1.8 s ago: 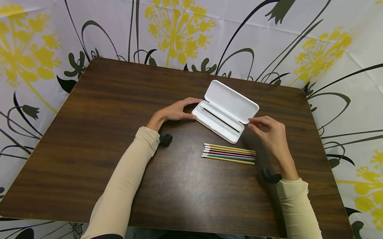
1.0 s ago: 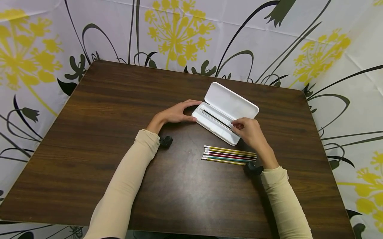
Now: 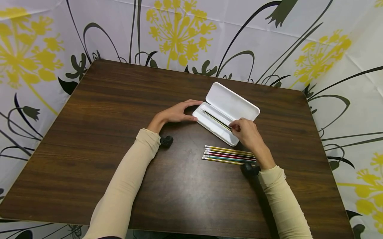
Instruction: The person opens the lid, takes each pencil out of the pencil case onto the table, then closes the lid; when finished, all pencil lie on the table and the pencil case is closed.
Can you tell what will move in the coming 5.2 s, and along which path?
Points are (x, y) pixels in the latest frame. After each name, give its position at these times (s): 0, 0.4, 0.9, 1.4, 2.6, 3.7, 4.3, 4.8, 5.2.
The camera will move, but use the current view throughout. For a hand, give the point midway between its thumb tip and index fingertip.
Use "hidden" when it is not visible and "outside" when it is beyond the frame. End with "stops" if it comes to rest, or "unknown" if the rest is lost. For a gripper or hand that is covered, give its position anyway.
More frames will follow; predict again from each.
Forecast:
black striped pencil: (221, 121) (225, 112) (231, 128) (228, 158) (231, 167) stops
yellow striped pencil: (220, 123) (220, 123) (220, 123) (220, 123) (220, 123) (220, 123) (220, 121) (222, 115) (224, 133)
right hand: (223, 128) (230, 121) (240, 137) (238, 162) (239, 127) (222, 129) (222, 130) (228, 125) (234, 142)

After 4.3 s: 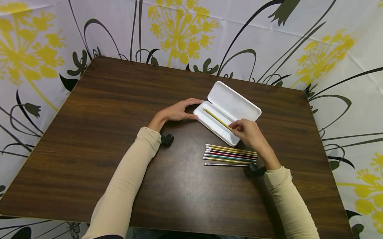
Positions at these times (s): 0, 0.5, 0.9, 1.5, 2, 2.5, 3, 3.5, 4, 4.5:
yellow striped pencil: (221, 120) (223, 114) (225, 132) (228, 157) (229, 161) stops
right hand: (223, 129) (229, 124) (235, 141) (239, 162) (238, 164) (239, 160) (247, 124) (239, 117) (225, 130) (223, 130)

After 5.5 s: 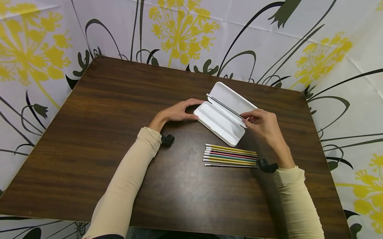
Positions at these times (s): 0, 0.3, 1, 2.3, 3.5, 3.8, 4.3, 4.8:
black striped pencil: (227, 108) (228, 119) (228, 158) (230, 164) stops
red striped pencil: hidden hidden hidden hidden (224, 115) (225, 117) (227, 152) (229, 166)
right hand: (234, 119) (238, 129) (242, 161) (229, 129) (230, 125) (235, 126) (241, 156) (242, 170)

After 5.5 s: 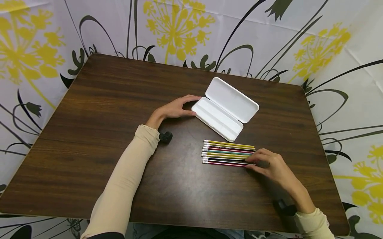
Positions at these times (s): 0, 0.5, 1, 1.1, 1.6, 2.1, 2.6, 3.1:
right hand: (240, 162) (250, 107) (247, 106) (247, 106) (237, 120) (224, 137) (228, 131) (235, 120)

